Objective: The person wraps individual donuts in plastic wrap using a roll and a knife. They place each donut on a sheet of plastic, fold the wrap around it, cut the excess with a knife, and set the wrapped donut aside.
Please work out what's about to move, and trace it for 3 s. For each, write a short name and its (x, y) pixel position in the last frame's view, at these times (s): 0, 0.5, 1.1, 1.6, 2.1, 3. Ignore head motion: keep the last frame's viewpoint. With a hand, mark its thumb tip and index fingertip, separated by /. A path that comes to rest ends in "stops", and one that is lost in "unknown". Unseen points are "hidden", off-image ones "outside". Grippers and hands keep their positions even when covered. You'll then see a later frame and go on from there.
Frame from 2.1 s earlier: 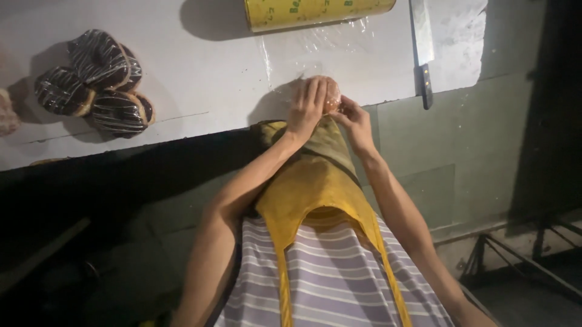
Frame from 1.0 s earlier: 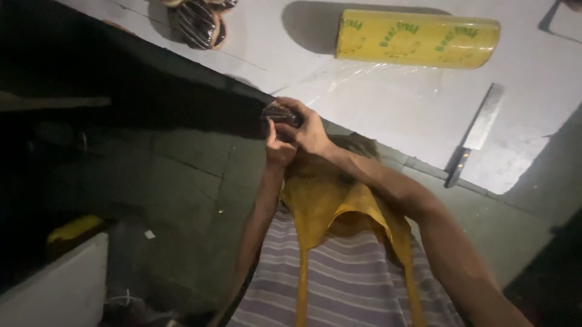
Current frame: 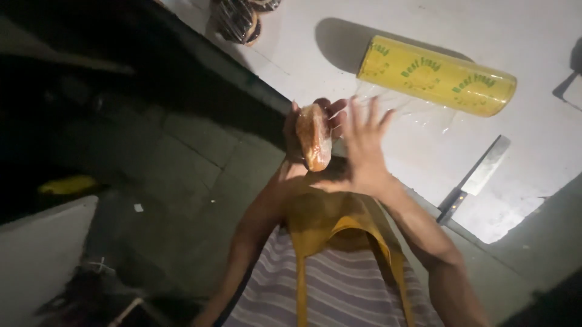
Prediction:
chocolate-glazed donut with white stripes: (314, 136) (215, 94) (149, 39) (219, 46) (259, 8) outside
left hand: (290, 105)/(328, 100) (233, 62)/(276, 56) (197, 22)/(208, 37) (254, 39)/(266, 53) (234, 32)/(225, 16) (248, 63)/(247, 46)
right hand: (310, 184)/(340, 113) (223, 148)/(243, 78) (205, 142)/(213, 82) (236, 92)/(268, 44) (271, 37)/(291, 23) (322, 81)/(330, 58)

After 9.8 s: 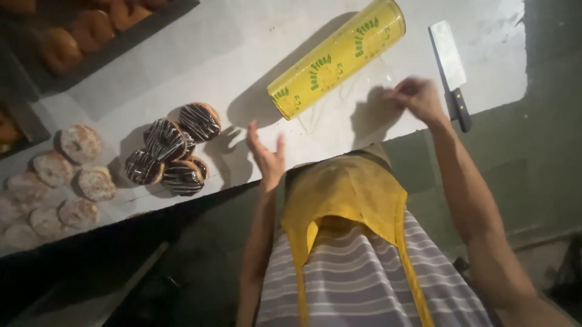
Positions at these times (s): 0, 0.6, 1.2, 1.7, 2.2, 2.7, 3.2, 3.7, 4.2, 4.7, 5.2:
chocolate-glazed donut with white stripes: outside outside outside outside outside outside outside outside outside outside (403, 78)
yellow roll of plastic wrap: (336, 58) (334, 66) (330, 56) outside (346, 7) (365, 22) (381, 35) (353, 55) (369, 46) stops
left hand: (280, 134)/(256, 124) (305, 116)/(286, 110) (300, 113)/(306, 113) outside (295, 109)/(301, 110) (335, 150)/(334, 156) (328, 159)/(332, 163) (315, 171)/(319, 172) (318, 168)/(321, 173) (327, 158)/(329, 161) (337, 151)/(341, 156)
right hand: (390, 97)/(398, 90) (394, 61)/(402, 36) (401, 73)/(398, 85) outside (427, 81)/(421, 88) (418, 125)/(417, 126) (400, 95)/(404, 70) (381, 50)/(389, 2) outside outside (412, 96)/(393, 57)

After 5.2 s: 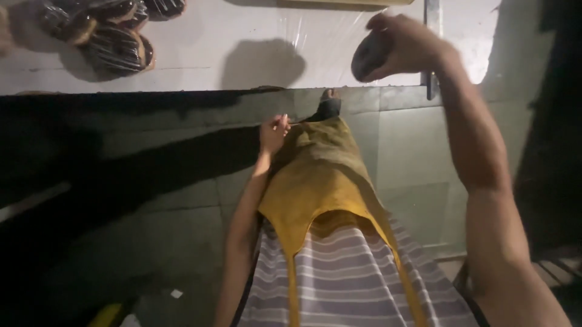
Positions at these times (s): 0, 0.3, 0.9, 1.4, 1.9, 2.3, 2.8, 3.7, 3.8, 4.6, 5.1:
chocolate-glazed donut with white stripes: (373, 56) (335, 70) (297, 79) stops
broad knife with black handle: (433, 36) (433, 36) (433, 36) (433, 36) (433, 36) (433, 36) (433, 36) (433, 36) (433, 36) (433, 36) (423, 60)
left hand: (285, 117)/(288, 124) (285, 120)/(287, 126) (283, 123)/(285, 127) (281, 126)/(284, 131) (277, 125)/(281, 127) (281, 128)/(282, 131) (276, 128)/(280, 129) (280, 68)/(275, 32) (289, 56)/(288, 42) (279, 61)/(278, 53) (258, 67)/(252, 41)
right hand: (374, 76)/(371, 25) (335, 90)/(333, 50) (353, 128)/(360, 117) (363, 112)/(362, 111) (347, 65)/(347, 78) (340, 64)/(337, 58) (328, 59)/(326, 45) (303, 53)/(306, 53) (315, 46)/(317, 48) (309, 96)/(316, 51) (419, 75)/(425, 68)

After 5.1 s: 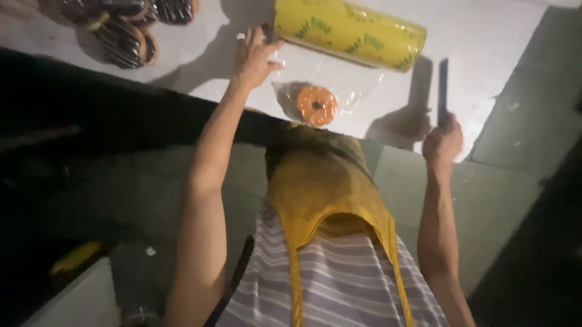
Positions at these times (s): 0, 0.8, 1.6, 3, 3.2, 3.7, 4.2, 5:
chocolate-glazed donut with white stripes: (316, 105) (316, 105) (316, 105) (329, 89) (321, 83) (272, 102) (253, 102) (164, 2)
broad knife with black handle: (444, 104) (317, 60) (428, 90) (425, 109) stops
left hand: (282, 69)/(283, 43) (270, 74)/(277, 41) (302, 107)/(313, 68) (317, 107)/(334, 83) (312, 97)/(315, 71) (271, 113)/(273, 93) (233, 93)/(252, 78) (199, 0)/outside
right hand: (437, 117)/(444, 112) (341, 68)/(333, 61) (399, 120)/(409, 117) (333, 116)/(343, 98) (315, 114)/(331, 87) (270, 116)/(272, 82) (251, 120)/(252, 81) (265, 110)/(292, 72)

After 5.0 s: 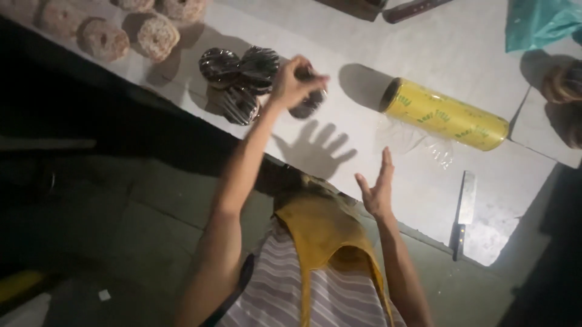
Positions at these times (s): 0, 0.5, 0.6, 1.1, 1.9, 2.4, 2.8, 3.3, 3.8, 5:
chocolate-glazed donut with white stripes: (306, 84) (279, 53) stops
yellow roll of plastic wrap: (446, 114) (446, 114) (446, 114) (446, 114) (427, 90) (489, 31) (489, 31) (489, 31) (415, 108) (370, 96)
chocolate-glazed donut with white stripes: hidden hidden hidden (580, 126) (580, 126) (580, 126) (580, 126) (580, 126) (580, 126) outside
left hand: (326, 85)/(313, 77) (348, 102)/(343, 53) (356, 109)/(345, 65) (357, 93)/(337, 66) (378, 24)/(376, 36) (335, 120)/(335, 126) (333, 163)/(330, 166) (330, 170)/(327, 171) (315, 162)/(312, 167) (304, 160)/(298, 165)
right hand: (355, 177)/(386, 151) (415, 165)/(441, 159) (430, 157)/(457, 153) (429, 137)/(430, 133) (485, 104)/(476, 105) (440, 199)/(430, 197) (415, 213)/(412, 213) (406, 204)/(408, 206) (411, 128)/(449, 96) (558, 94)/outside

